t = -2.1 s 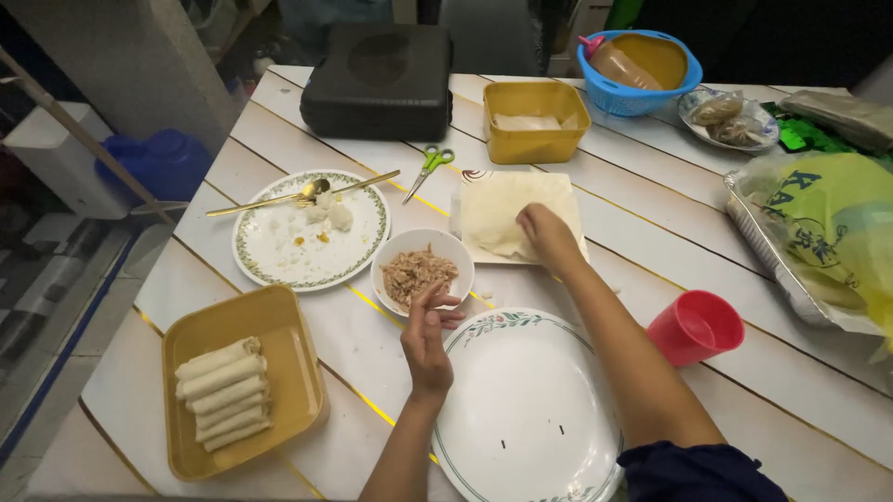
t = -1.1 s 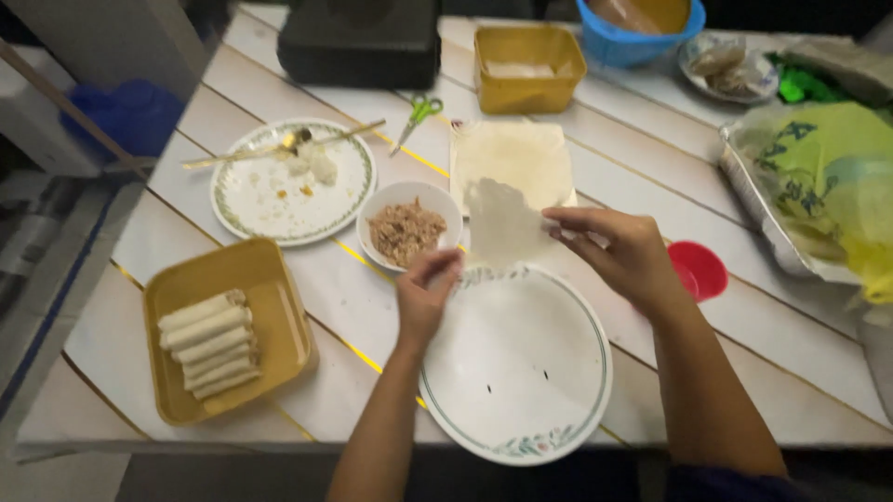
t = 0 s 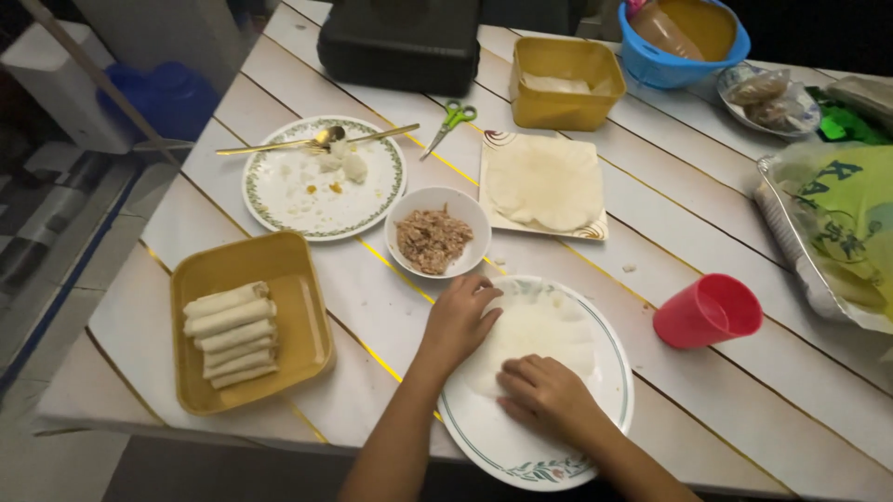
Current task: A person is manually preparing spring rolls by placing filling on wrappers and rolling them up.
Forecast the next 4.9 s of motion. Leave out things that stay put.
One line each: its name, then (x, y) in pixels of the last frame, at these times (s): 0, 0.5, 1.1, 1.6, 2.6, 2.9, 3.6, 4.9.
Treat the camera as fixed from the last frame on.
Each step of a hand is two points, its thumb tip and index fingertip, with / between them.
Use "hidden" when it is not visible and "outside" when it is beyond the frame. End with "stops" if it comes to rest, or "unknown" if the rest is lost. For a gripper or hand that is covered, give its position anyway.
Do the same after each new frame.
thin round spring roll wrapper: (527, 342) (505, 356) stops
left hand: (498, 310)/(500, 292) (418, 258)/(385, 228) stops
right hand: (498, 395)/(501, 378) (464, 240)/(451, 226) (448, 249)/(453, 238) (464, 251)/(452, 227) (465, 235)/(469, 230) (461, 248)/(467, 239) (465, 245)/(466, 232) (465, 246)/(462, 244)

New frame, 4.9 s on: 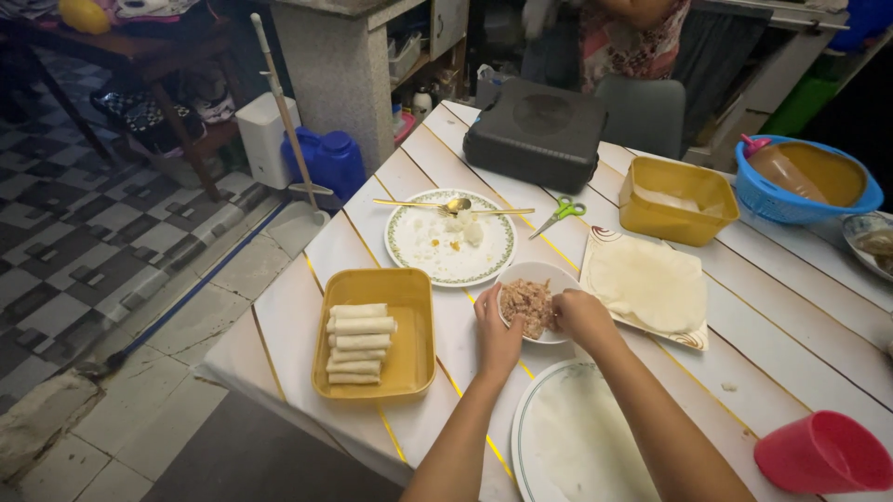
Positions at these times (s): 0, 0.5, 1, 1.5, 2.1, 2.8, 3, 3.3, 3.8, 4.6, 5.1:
thin round spring roll wrapper: (586, 435) (586, 435) (586, 435) (586, 435) (586, 435) (597, 436) (596, 438) (593, 437) (611, 460) stops
small portion of brown meat filling: hidden hidden hidden (561, 322) (685, 465) (716, 497) (707, 491) outside outside (609, 477) (608, 477)
left hand: (520, 320)/(499, 286) (520, 320)/(498, 286) (519, 320)/(498, 285) (519, 320)/(499, 284) (583, 417)/(595, 397) outside outside/(645, 496) (611, 501)/outside (599, 469)/(609, 451) (553, 476)/(562, 458) (566, 485)/(571, 464)
right hand: (559, 319)/(556, 317) (555, 326)/(558, 323) (563, 320)/(561, 310) (573, 328)/(563, 317) (683, 476)/(694, 457) outside/(726, 496) (712, 501)/(715, 488) outside outside (620, 496)/(620, 465) (614, 488)/(611, 473)

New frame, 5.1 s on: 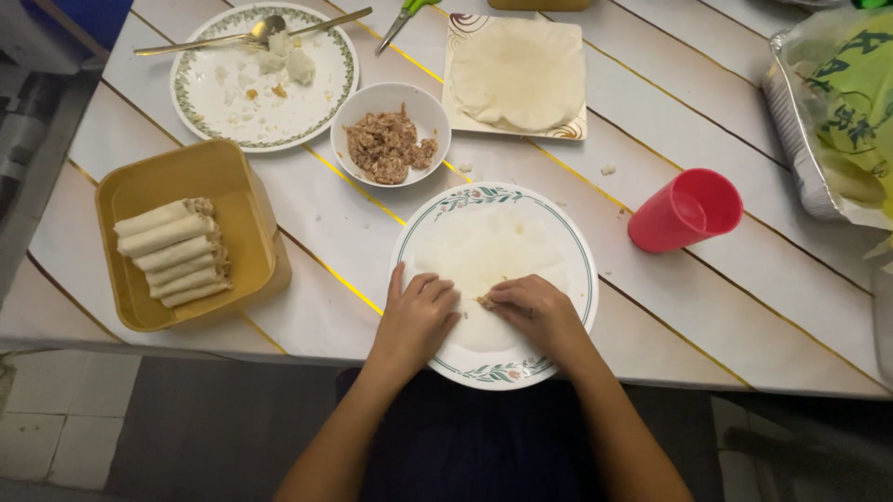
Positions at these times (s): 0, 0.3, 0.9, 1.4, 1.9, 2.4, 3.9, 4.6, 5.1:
left hand: (455, 316)/(456, 296) (494, 308)/(495, 298) (486, 306)/(488, 300) (491, 314)/(498, 280) (484, 318)/(491, 300) (489, 311)/(489, 307) (487, 312)/(488, 308) (484, 314)/(484, 304) (476, 312)/(480, 303)
right hand: (494, 307)/(489, 295) (502, 312)/(495, 307) (503, 313)/(499, 297) (509, 315)/(497, 295) (506, 316)/(498, 294) (511, 311)/(504, 301) (513, 315)/(503, 307) (498, 317)/(492, 301) (498, 316)/(493, 296)

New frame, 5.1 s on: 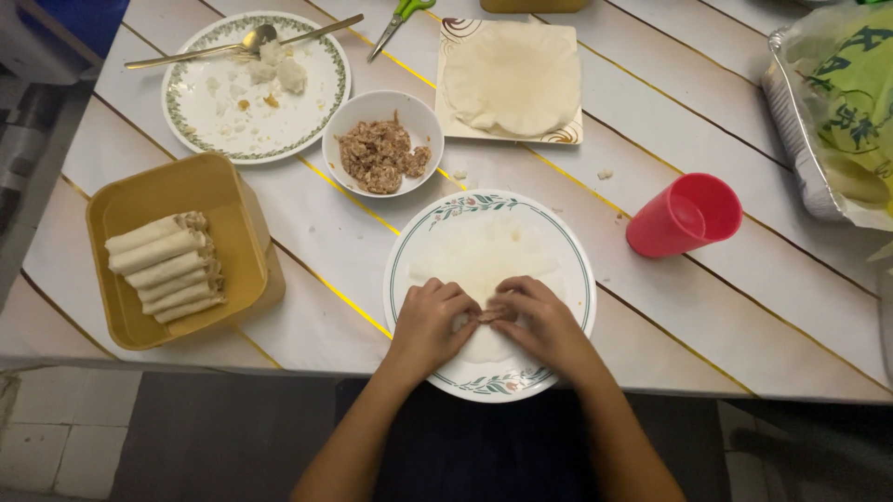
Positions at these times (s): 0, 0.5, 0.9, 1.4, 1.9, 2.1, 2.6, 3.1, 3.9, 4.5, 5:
left hand: (473, 322)/(476, 313) (480, 321)/(483, 317) (482, 319)/(485, 316) (485, 331)/(487, 302) (479, 325)/(483, 312) (481, 322)/(483, 318) (469, 322)/(467, 307) (474, 321)/(475, 315) (401, 288)/(398, 270) (400, 297)/(402, 279) (393, 295)/(396, 283)
right hand: (494, 326)/(489, 306) (504, 323)/(500, 312) (508, 323)/(502, 311) (507, 329)/(499, 301) (512, 323)/(506, 304) (509, 323)/(505, 314) (506, 326)/(505, 306) (512, 322)/(503, 305) (436, 336)/(427, 324) stops

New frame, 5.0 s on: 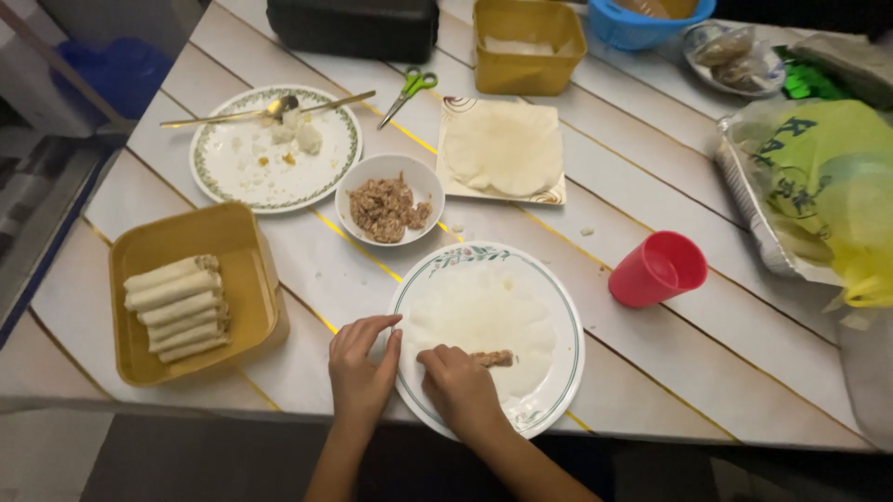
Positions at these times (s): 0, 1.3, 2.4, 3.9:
thin round spring roll wrapper: (483, 332) (502, 334) (499, 337) (475, 338)
left hand: (396, 333)/(400, 321) (463, 325)/(467, 288) (478, 320)/(491, 307) (480, 328)/(489, 296)
right hand: (434, 371)/(425, 363) (476, 376)/(480, 341) (548, 346)/(548, 333) (483, 411)/(472, 366)

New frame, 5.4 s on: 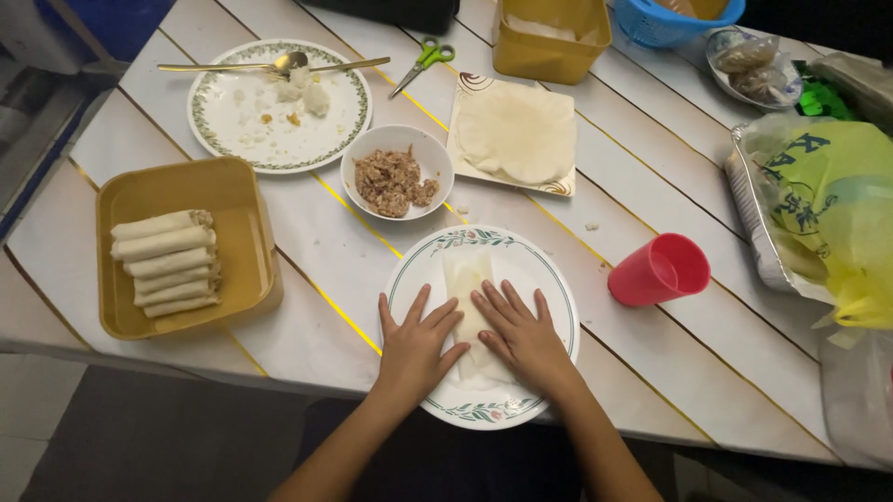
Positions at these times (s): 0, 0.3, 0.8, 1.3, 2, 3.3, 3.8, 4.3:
left hand: (469, 345)/(461, 315) (467, 346)/(459, 319) (465, 350)/(459, 323) (455, 314)/(458, 303) (461, 319)/(446, 259) (459, 361)/(464, 355) (461, 335)/(461, 323) (470, 331)/(464, 326)
right hand: (476, 334)/(470, 296) (479, 319)/(482, 276) (484, 274)/(486, 232) (486, 297)/(475, 267) (480, 302)/(484, 258) (520, 352)/(493, 345) (508, 341)/(498, 331) (506, 325)/(504, 324)

